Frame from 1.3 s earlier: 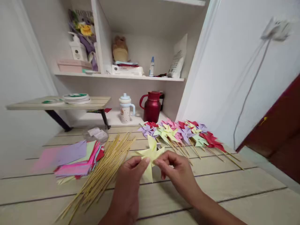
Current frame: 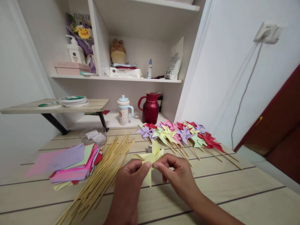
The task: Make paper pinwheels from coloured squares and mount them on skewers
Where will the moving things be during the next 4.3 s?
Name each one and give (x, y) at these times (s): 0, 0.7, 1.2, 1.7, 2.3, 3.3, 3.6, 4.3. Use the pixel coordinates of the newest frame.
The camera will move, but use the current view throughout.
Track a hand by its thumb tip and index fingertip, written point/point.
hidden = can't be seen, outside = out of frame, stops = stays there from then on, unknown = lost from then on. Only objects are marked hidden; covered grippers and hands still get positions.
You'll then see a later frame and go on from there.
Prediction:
pale yellow paper pinwheel: (152, 161) (153, 161) (147, 157) (152, 161) (157, 162) (159, 162) stops
left hand: (152, 162)/(151, 167) (152, 162)/(152, 169) (146, 157)/(146, 162) (150, 161)/(149, 165) (155, 165)/(156, 172) (155, 165)/(151, 176) (158, 167)/(157, 172) (156, 165)/(154, 168)
right hand: (154, 163)/(159, 171) (154, 163)/(160, 173) (175, 145)/(168, 142) (157, 167)/(163, 137) (155, 167)/(154, 164) (158, 164)/(161, 167) (160, 164)/(160, 165) (158, 165)/(160, 168)

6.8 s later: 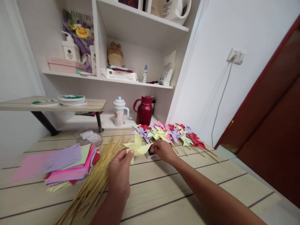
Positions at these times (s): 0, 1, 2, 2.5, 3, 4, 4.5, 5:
pale yellow paper pinwheel: (136, 148) (136, 149) (137, 150) (139, 151) (144, 153) (141, 153) (141, 153) (144, 154)
left hand: (135, 149)/(134, 146) (134, 150)/(132, 148) (135, 150)/(134, 149) (138, 152)/(136, 150) (142, 155)/(141, 152) (139, 154)/(137, 153) (139, 154)/(138, 154) (141, 156)/(141, 156)
right hand: (154, 150)/(151, 152) (155, 150)/(153, 153) (152, 146)/(152, 144) (152, 165)/(150, 167) (150, 173)/(150, 174) (150, 169)/(148, 169) (152, 167)/(152, 170) (154, 152)/(153, 143)

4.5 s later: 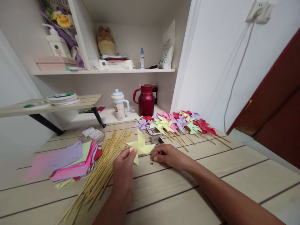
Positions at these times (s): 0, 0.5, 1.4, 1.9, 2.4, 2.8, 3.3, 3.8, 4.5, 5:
pale yellow paper pinwheel: (140, 147) (143, 148) (150, 150) (151, 149) (152, 148) (151, 147) (146, 147) (137, 144) stops
left hand: (138, 148)/(138, 147) (140, 149)/(141, 149) (148, 152)/(148, 154) (149, 152)/(147, 152) (148, 152)/(148, 153) (148, 152)/(148, 152) (143, 149)/(143, 148) (133, 147)/(132, 146) (134, 147)/(134, 146) (135, 147)/(135, 146)
right hand: (154, 160)/(154, 162) (154, 145)/(153, 135) (150, 154)/(147, 150) (151, 153)/(149, 153) (151, 153)/(148, 152) (150, 152)/(147, 150) (152, 149)/(151, 149) (158, 156)/(156, 156) (153, 165)/(153, 164) (154, 165)/(153, 166)

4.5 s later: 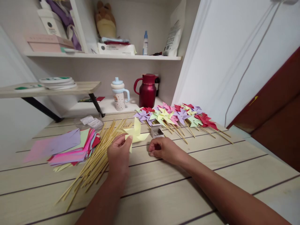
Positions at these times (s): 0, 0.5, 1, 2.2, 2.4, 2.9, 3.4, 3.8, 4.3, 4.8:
pale yellow paper pinwheel: (135, 134) (135, 135) (135, 135) (139, 133) (142, 134) (145, 135) (146, 135) stops
small metal thumbtack: hidden hidden (150, 148) (154, 138) (150, 143) (146, 144) (147, 141) stops
left hand: (132, 136)/(132, 135) (133, 136)/(133, 135) (133, 136)/(133, 135) (135, 136)/(134, 136) (138, 137)/(138, 138) (141, 139)/(141, 141) (142, 139)/(143, 142) (144, 140)/(144, 142) (145, 140)/(144, 143) (145, 140)/(141, 143)
right hand: (151, 155)/(151, 154) (152, 154)/(151, 155) (154, 147)/(152, 150) (153, 136)/(153, 138) (149, 142)/(150, 143) (147, 144)/(148, 146) (148, 142)/(150, 145) stops

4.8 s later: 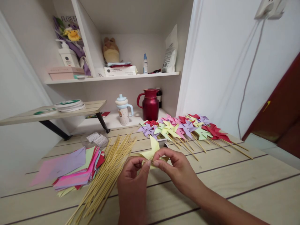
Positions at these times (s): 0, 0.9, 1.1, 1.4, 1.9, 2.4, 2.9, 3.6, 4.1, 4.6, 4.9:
pale yellow paper pinwheel: (152, 155) (154, 156) (155, 156) (155, 157) (155, 157) (155, 160) (157, 159) (157, 157) (158, 158) (155, 157) (154, 156)
left hand: (150, 161)/(146, 163) (151, 161)/(148, 169) (151, 162)/(148, 169) (151, 161)/(149, 169) (150, 162)/(150, 163) (151, 162)/(152, 159) (152, 162)/(154, 161) (152, 160)/(151, 163) (154, 162)/(153, 165) (152, 160)/(150, 160) (151, 158)/(148, 160)
right hand: (154, 161)/(155, 164) (155, 161)/(158, 163) (156, 160)/(165, 158) (154, 162)/(163, 133) (154, 164)/(159, 134) (155, 169)/(160, 157) (155, 168)/(165, 162) (153, 166)/(158, 156) (154, 165)/(156, 154) (154, 163)/(152, 152) (153, 164)/(154, 157)

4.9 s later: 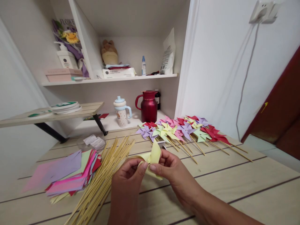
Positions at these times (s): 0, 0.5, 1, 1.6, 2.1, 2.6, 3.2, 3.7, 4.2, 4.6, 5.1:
pale yellow paper pinwheel: (151, 160) (153, 160) (152, 160) (152, 161) (149, 165) (150, 175) (151, 179) (153, 179) (152, 163) (153, 165) (153, 166)
left hand: (148, 162)/(145, 164) (150, 164)/(146, 168) (149, 163)/(147, 168) (149, 164)/(147, 168) (149, 164)/(146, 161) (145, 172)/(146, 172) (147, 176)/(151, 175) (148, 178)/(153, 180) (143, 159)/(149, 167) (149, 164)/(146, 169) (147, 166)/(147, 167)
right hand: (150, 168)/(151, 160) (150, 165)/(149, 158) (150, 163)/(150, 163) (151, 166)/(151, 153) (151, 166)/(153, 165) (156, 169)/(155, 172) (158, 171)/(157, 174) (158, 169)/(158, 173) (153, 162)/(154, 161) (152, 164)/(153, 164) (152, 165)/(154, 165)

